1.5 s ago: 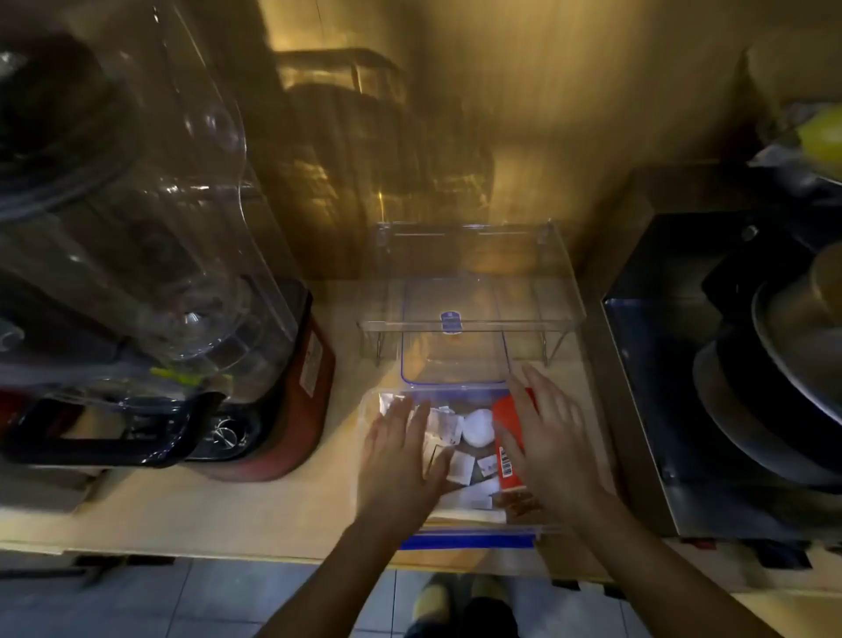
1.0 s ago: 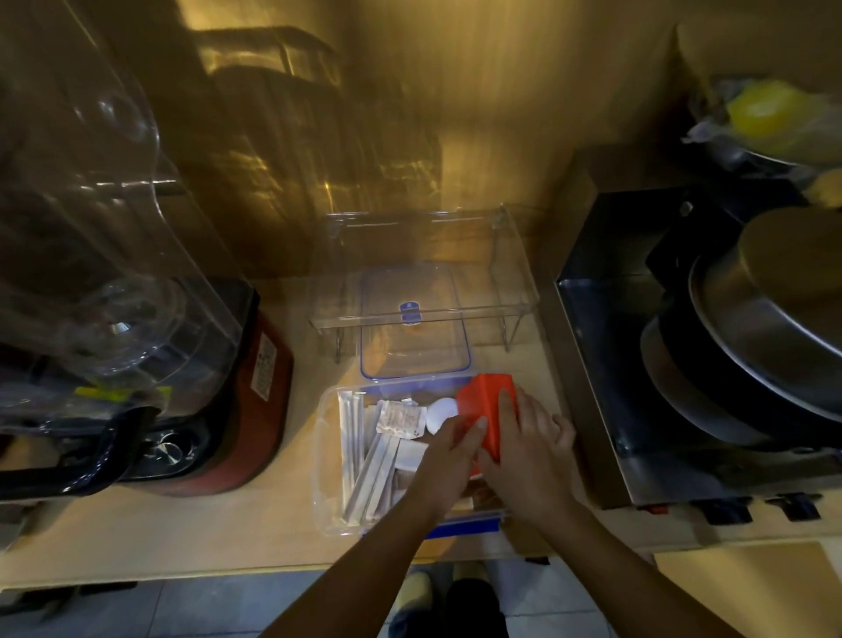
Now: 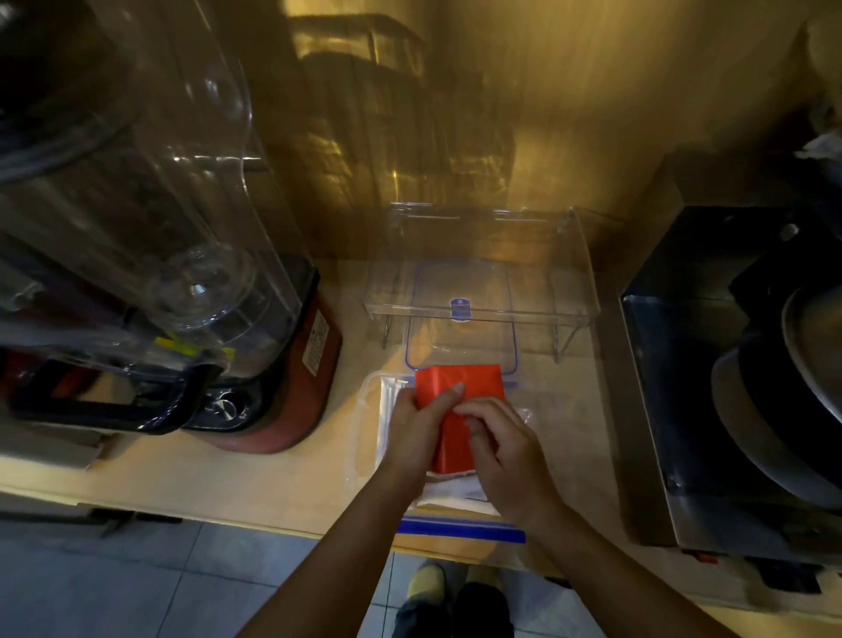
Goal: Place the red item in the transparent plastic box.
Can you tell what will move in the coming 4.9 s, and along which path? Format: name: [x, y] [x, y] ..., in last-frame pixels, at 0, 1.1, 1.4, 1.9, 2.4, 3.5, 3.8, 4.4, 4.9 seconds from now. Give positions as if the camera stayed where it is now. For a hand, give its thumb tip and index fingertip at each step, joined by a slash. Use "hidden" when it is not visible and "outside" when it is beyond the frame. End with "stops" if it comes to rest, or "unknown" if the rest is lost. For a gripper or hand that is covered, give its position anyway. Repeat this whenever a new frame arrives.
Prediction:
red carton: [458, 416] [358, 401] [372, 394] [370, 393] [380, 394] [440, 426] [431, 431] stops
bunch of white paper-wrapped sticks: [391, 408] [408, 475] [407, 476] [415, 474] [422, 479] [481, 496] [468, 495] [461, 503] [458, 498]
left hand: [458, 383]/[441, 382] [347, 385]/[315, 382] [346, 383]/[330, 396] [346, 388]/[337, 396] [356, 389]/[347, 397] [428, 432]/[429, 441] [421, 432]/[420, 445] [429, 446]/[432, 439] [435, 459]/[443, 409]
right hand: [467, 420]/[450, 410] [434, 460]/[414, 442] [426, 463]/[403, 430] [432, 445]/[415, 432] [438, 441]/[422, 416] [482, 455]/[467, 438] [501, 463]/[472, 459] [458, 480]/[460, 454] [453, 467]/[467, 454]

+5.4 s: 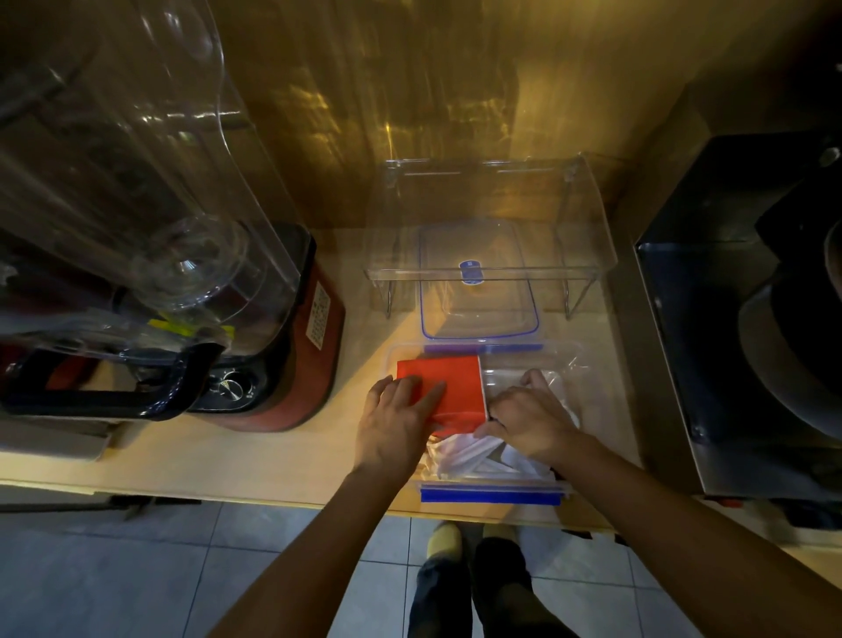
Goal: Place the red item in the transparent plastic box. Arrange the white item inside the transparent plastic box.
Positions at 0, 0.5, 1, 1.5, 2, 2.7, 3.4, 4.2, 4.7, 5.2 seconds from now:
bunch of white paper-wrapped sticks: [471, 456] [473, 456] [481, 457] [471, 457] [490, 453] [486, 449] [497, 453] stops
small white square packet: hidden hidden hidden hidden hidden hidden hidden hidden [516, 456] [505, 392]
left hand: [438, 418]/[440, 373] [431, 419]/[432, 383] [453, 427]/[448, 384] [449, 422]/[451, 384] [455, 422]/[453, 382] [456, 435]/[467, 421] [458, 459]/[466, 452] [455, 459]/[472, 453] [459, 454]/[464, 449] [458, 448]/[488, 424]
right hand: [467, 422]/[485, 424] [469, 452]/[477, 435] [483, 448]/[477, 414] [474, 443]/[473, 418] [516, 436]/[523, 436] [497, 434]/[490, 427] [530, 423]/[516, 411] [531, 441]/[531, 445] [520, 453]/[509, 436] [505, 411]/[505, 382]

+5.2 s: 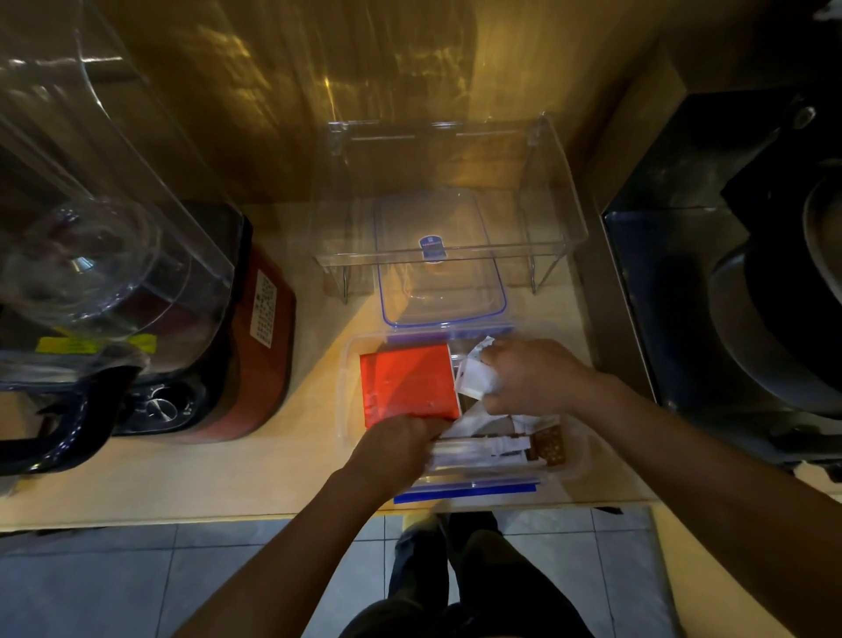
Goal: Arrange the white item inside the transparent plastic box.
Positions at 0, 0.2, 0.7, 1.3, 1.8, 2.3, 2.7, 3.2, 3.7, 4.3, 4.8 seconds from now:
left hand: [431, 441]/[461, 412] [431, 442]/[454, 425] [433, 443]/[452, 422] [451, 450]/[451, 424] [462, 453]/[449, 419] [438, 448]/[440, 440] [432, 437]/[428, 439] [432, 433]/[431, 439] [435, 444]/[436, 444] [437, 444]/[434, 457] [437, 444]/[439, 453]
right hand: [478, 399]/[475, 368] [475, 383]/[474, 360] [487, 406]/[479, 395] [478, 437]/[458, 404] [467, 435]/[473, 423] [495, 413]/[482, 403] [511, 430]/[502, 435] [498, 453]/[462, 432] [515, 453]/[497, 436] [502, 455]/[495, 451] [507, 448]/[496, 437]

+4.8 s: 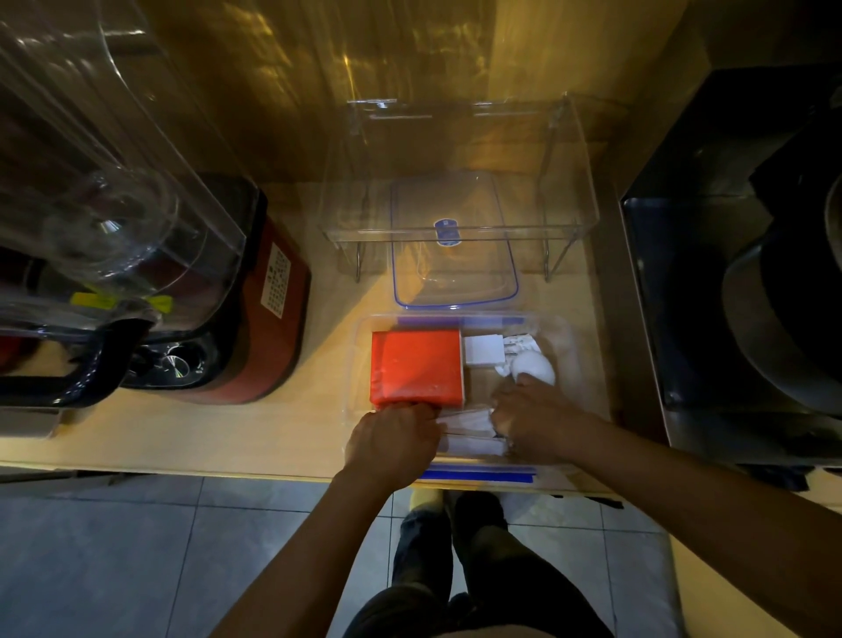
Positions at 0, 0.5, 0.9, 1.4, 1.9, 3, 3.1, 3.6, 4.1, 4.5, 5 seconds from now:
small round white cup: [533, 370] [533, 370] [533, 370] [533, 370] [533, 370] hidden hidden hidden [507, 385] [486, 385] [491, 384]
left hand: [434, 421]/[436, 431] [435, 421]/[436, 418] [432, 433]/[438, 425] [433, 424]/[437, 425] [417, 412]/[418, 414] [454, 394]/[452, 354] [453, 396]/[452, 351] [483, 397]/[488, 350] [481, 391]/[486, 344] [482, 399]/[484, 348] [486, 416]/[482, 363]
right hand: [506, 432]/[496, 421] [505, 425]/[495, 414] [501, 438]/[476, 412] [501, 419]/[493, 423] [495, 437]/[483, 427] [490, 359]/[487, 320] [489, 359]/[487, 327] [512, 393]/[502, 351] [485, 381]/[507, 338] [469, 384]/[494, 367] [500, 379]/[499, 359]

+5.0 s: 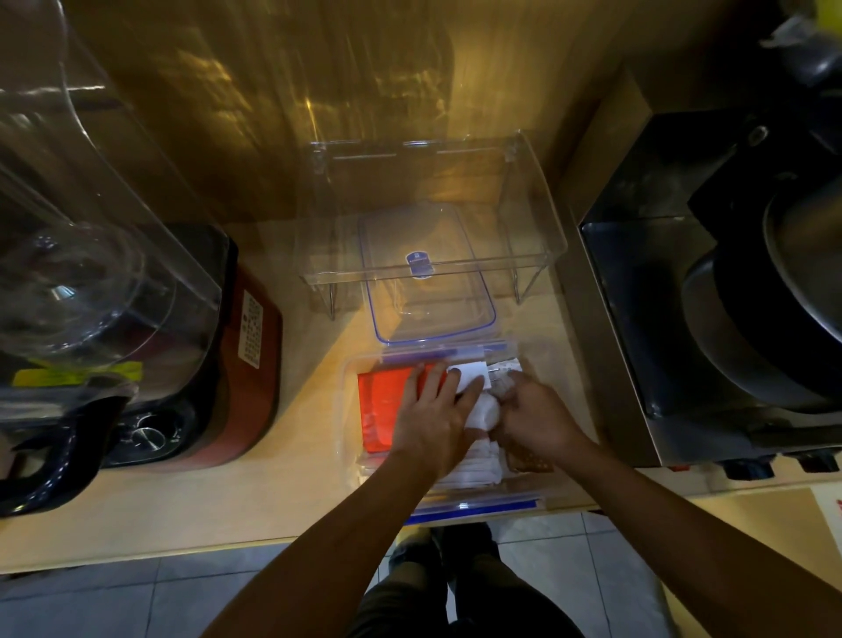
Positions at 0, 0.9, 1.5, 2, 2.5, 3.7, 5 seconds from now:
brown and white snack packet: [504, 370] [494, 374] [497, 380] [500, 387] [484, 379] [489, 406] [527, 448]
left hand: [479, 443]/[469, 390] [484, 429]/[474, 382] [480, 421]/[476, 370] [492, 411]/[482, 369] [488, 393]/[496, 385] [476, 402]/[485, 392] [505, 426]/[517, 430]
right hand: [490, 405]/[485, 384] [497, 380]/[500, 381] [504, 370]/[505, 361] [503, 383]/[504, 390] [495, 374]/[500, 352] [498, 407]/[487, 375] [534, 420]/[529, 422]

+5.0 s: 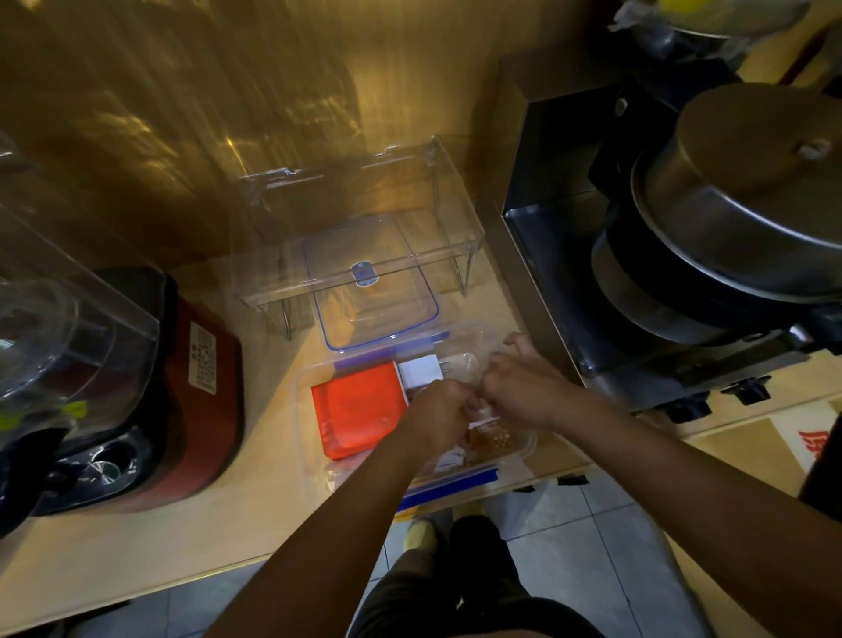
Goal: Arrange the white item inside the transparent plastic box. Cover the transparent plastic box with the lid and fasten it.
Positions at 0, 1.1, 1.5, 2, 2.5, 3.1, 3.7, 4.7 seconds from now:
clear lid with blue seal: [368, 281] [368, 281] [368, 281] [368, 281] [368, 281] [366, 273] [384, 282] [400, 357]
left hand: [459, 410]/[472, 412] [473, 422]/[472, 384] [479, 429]/[467, 390] [473, 412]/[466, 380] [340, 324]/[303, 322] [337, 321]/[310, 321] [354, 321]/[327, 322] [288, 388]/[305, 392]
right hand: [485, 400]/[481, 403] [474, 423]/[466, 402] [487, 423]/[486, 407] [463, 410]/[464, 402] [424, 299]/[436, 294] [421, 286]/[426, 288] [440, 286]/[435, 281] [469, 294]/[461, 287]

